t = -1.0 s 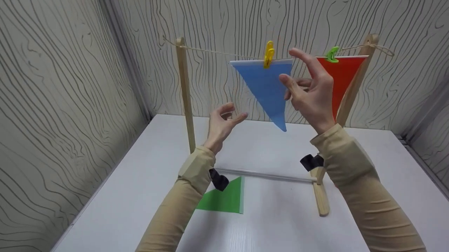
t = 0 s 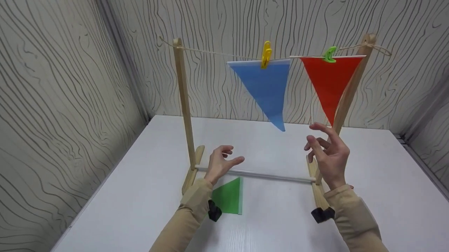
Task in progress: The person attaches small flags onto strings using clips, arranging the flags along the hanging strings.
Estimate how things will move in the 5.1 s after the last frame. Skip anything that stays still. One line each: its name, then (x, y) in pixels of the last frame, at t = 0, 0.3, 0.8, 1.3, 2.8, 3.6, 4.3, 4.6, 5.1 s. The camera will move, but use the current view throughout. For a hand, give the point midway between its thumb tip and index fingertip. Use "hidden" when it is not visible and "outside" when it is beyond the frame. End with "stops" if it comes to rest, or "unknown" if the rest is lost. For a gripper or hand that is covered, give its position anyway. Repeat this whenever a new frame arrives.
left hand: (244, 159) (244, 168) (244, 183) (242, 189) (239, 196) (237, 194) stops
right hand: (315, 139) (319, 151) (332, 165) (352, 178) (358, 195) (357, 194) (354, 195) stops

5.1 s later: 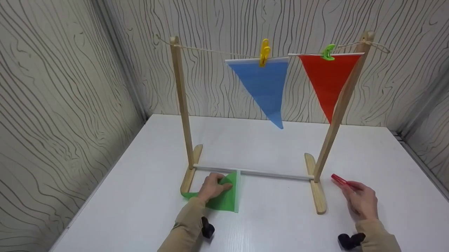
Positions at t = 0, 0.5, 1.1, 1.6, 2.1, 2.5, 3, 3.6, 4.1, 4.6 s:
green triangular flag: (223, 195) (225, 192) (226, 181) (225, 169) (222, 156) (217, 144) (213, 132) (210, 117) (201, 106) (197, 100)
red clothespin: (341, 181) (343, 177) (346, 169) (344, 162) (343, 153) (335, 145) (320, 128) (296, 100) (275, 82) (260, 72)
left hand: (235, 190) (236, 186) (234, 174) (230, 164) (223, 151) (216, 138) (212, 124) (205, 105) (195, 92) (192, 84)
right hand: (351, 189) (352, 186) (358, 176) (358, 169) (358, 159) (350, 149) (336, 133) (313, 102) (291, 84) (276, 72)

